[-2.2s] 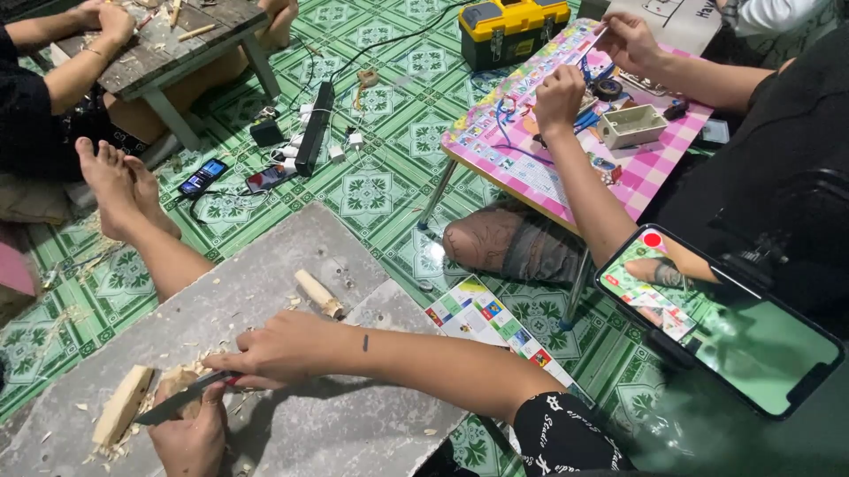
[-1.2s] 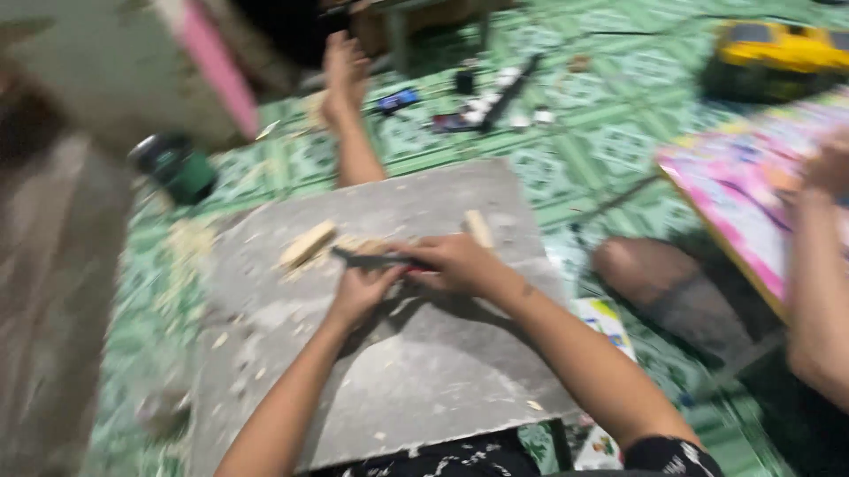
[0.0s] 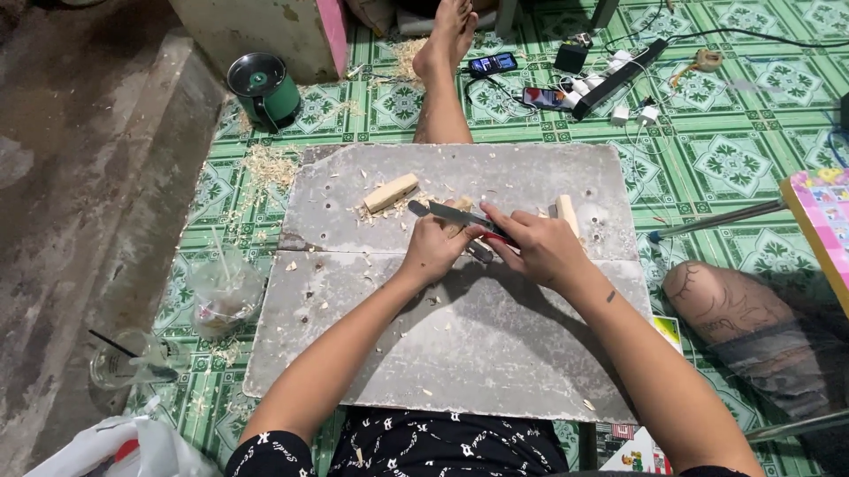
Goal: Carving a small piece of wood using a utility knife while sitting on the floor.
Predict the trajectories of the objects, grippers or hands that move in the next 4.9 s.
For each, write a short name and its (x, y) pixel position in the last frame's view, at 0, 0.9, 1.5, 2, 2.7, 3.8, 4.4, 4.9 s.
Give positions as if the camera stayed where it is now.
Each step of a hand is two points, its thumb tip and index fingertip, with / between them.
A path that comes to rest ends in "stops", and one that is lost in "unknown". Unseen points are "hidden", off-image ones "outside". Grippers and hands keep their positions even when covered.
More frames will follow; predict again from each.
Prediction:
red utility knife: (484, 228) (484, 227) (505, 209) (504, 211) (509, 208) (483, 228) (491, 212) (493, 212)
tapered carved wood piece: (455, 213) (455, 211) (448, 209) (454, 211) (453, 218) (450, 217) (447, 210) (432, 206)
left hand: (486, 228)/(458, 233) (491, 222)/(470, 225) (462, 209)/(457, 207) (468, 210)/(474, 207) (468, 224)/(461, 207) (482, 226)/(454, 227) (475, 226)/(459, 211) (462, 211)/(448, 208)
right hand: (489, 240)/(482, 211) (487, 240)/(480, 208) (498, 220)/(497, 185) (499, 226)/(499, 194) (501, 222)/(501, 191) (484, 242)/(479, 211) (491, 230)/(488, 196) (493, 230)/(490, 197)

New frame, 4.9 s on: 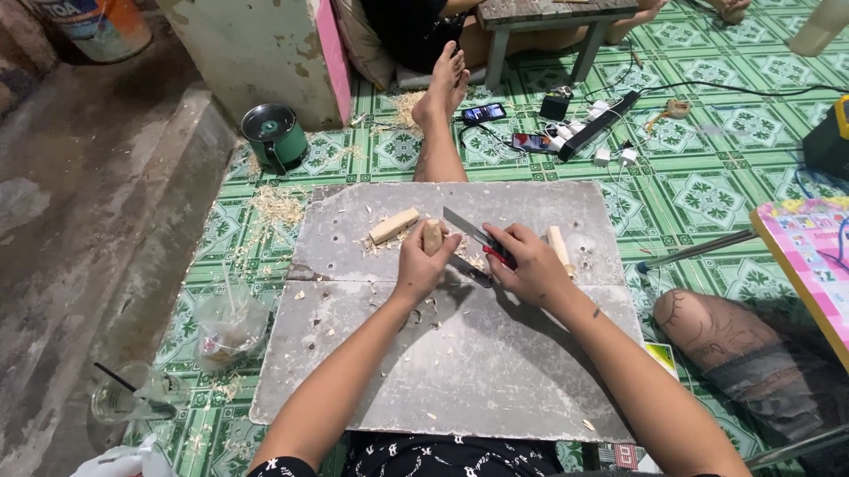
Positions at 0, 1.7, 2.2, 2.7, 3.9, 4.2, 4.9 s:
red utility knife: (488, 242) (502, 263) (492, 257) (498, 238) (469, 269) (468, 266) (471, 252)
tapered carved wood piece: (432, 237) (409, 215) (404, 234) (423, 247) (447, 248) (444, 247) (435, 248)
left hand: (460, 241)/(448, 239) (429, 219)/(426, 212) (409, 231)/(410, 215) (426, 245)/(431, 227) (471, 274)/(466, 231) (470, 270)/(464, 233) (474, 256)/(458, 235)
right hand: (489, 258)/(485, 228) outside (494, 271)/(495, 253) (503, 257)/(500, 222) (474, 278)/(462, 252) (474, 277)/(463, 249) (478, 268)/(473, 238)

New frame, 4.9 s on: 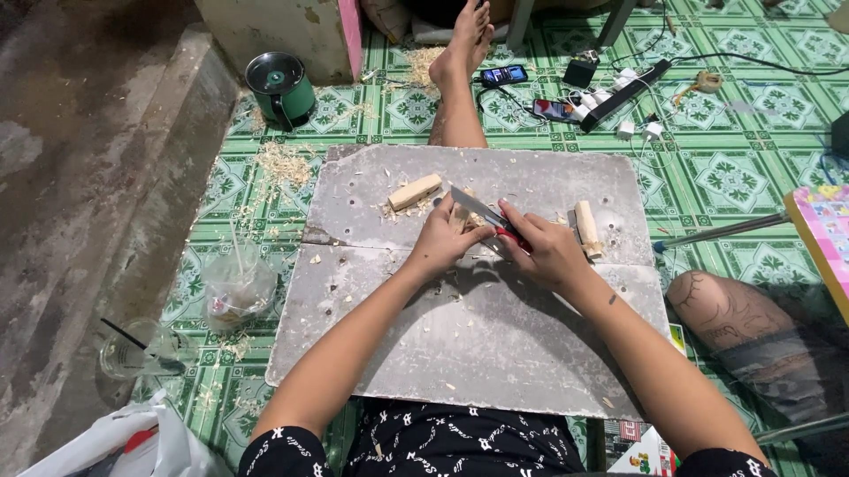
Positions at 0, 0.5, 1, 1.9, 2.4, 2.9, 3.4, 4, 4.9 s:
red utility knife: (500, 223) (498, 233) (518, 208) (509, 222) (509, 229) (508, 239) (510, 237) (507, 235) (502, 233)
tapered carved wood piece: (460, 216) (468, 212) (465, 215) (474, 210) (475, 202) (481, 211) stops
left hand: (503, 226)/(485, 204) (495, 235)/(476, 223) (494, 229)/(471, 215) (471, 207)/(478, 189) (481, 240)/(477, 199) (492, 244)/(488, 198) (503, 239)/(494, 196) stops
right hand: (504, 240)/(501, 207) (501, 246)/(494, 214) (511, 225)/(512, 190) (504, 235)/(504, 211) (502, 244)/(504, 218) stops

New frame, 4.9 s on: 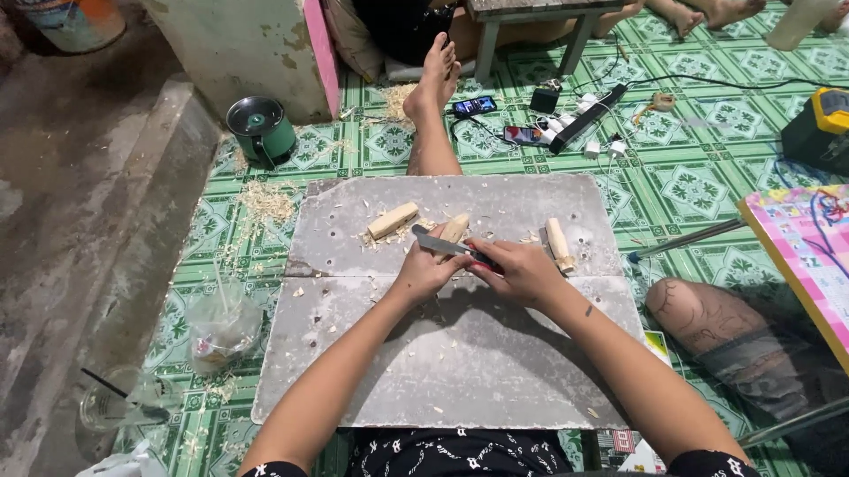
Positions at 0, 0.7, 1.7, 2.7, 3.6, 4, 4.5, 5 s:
red utility knife: (471, 254) (471, 254) (470, 251) (470, 251) (475, 283) stops
tapered carved wood piece: (451, 235) (448, 232) (450, 231) (448, 226) (431, 218) (437, 224) stops
left hand: (473, 258)/(461, 221) (472, 257)/(463, 221) (475, 256)/(463, 226) (458, 244)/(447, 213) (444, 234)/(419, 208) (451, 242)/(424, 216) (456, 241)/(428, 214) (458, 243)/(434, 213)
right hand: (472, 268)/(468, 243) (470, 267)/(467, 242) (472, 267)/(468, 238) (472, 266)/(469, 239) (467, 277)/(458, 226) stops

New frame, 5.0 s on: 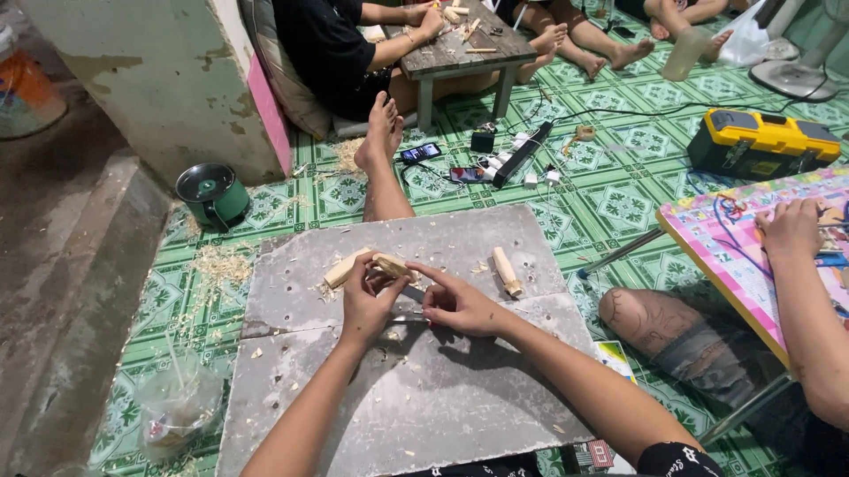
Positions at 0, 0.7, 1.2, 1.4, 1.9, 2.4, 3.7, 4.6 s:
red utility knife: (431, 318) (431, 315) (429, 315) (427, 316) (429, 319) (433, 285) (420, 289) (418, 290)
tapered carved wood piece: (393, 266) (389, 262) (390, 262) (383, 259) (350, 250) (336, 251) (398, 265) (402, 268)
left hand: (409, 280)/(383, 255) (405, 278)/(382, 255) (405, 276)/(384, 255) (396, 273)/(373, 254) (352, 254)/(338, 238) (340, 257)/(335, 237) (416, 294)/(398, 246) (420, 300)/(404, 254)
right hand: (425, 317)/(407, 263) (424, 316)/(406, 265) (424, 314)/(406, 265) (424, 311)/(403, 275) (432, 333)/(421, 312) (436, 299)/(425, 275) (425, 301)/(414, 277) (426, 301)/(408, 278)

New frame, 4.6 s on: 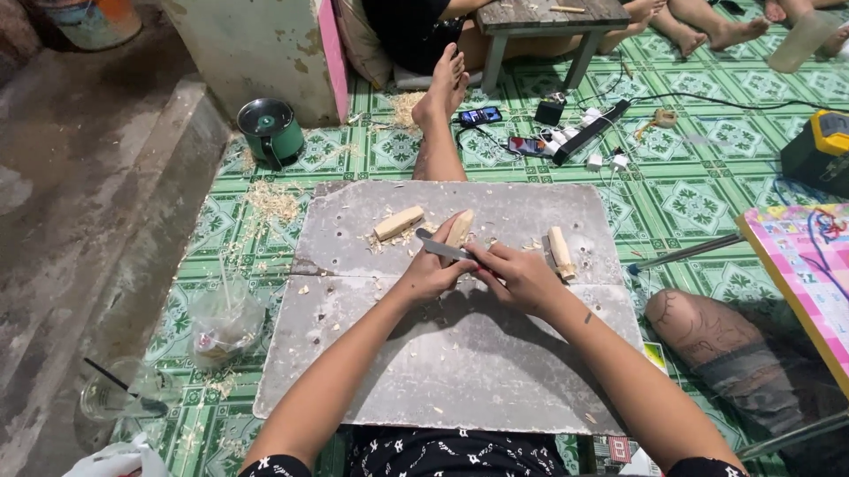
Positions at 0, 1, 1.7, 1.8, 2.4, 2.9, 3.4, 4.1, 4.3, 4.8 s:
red utility knife: (472, 258) (472, 249) (470, 254) (472, 250) (476, 253) (476, 253) (473, 250) (500, 224) (495, 239) (472, 254)
left hand: (471, 268)/(462, 220) (477, 250)/(459, 222) (480, 253)/(464, 215) (482, 251)/(462, 212) (475, 253)/(463, 222) (477, 254)/(465, 220) (478, 253)/(463, 223) (454, 240)/(450, 215) (457, 246)/(447, 219) (479, 253)/(472, 231)
right hand: (479, 271)/(465, 245) (478, 266)/(471, 239) (478, 269)/(471, 239) (479, 269)/(471, 239) (477, 267)/(471, 239) (475, 269)/(470, 240) (478, 268)/(472, 237) (504, 237)/(497, 222) (497, 239)/(482, 235) (476, 268)/(471, 241)

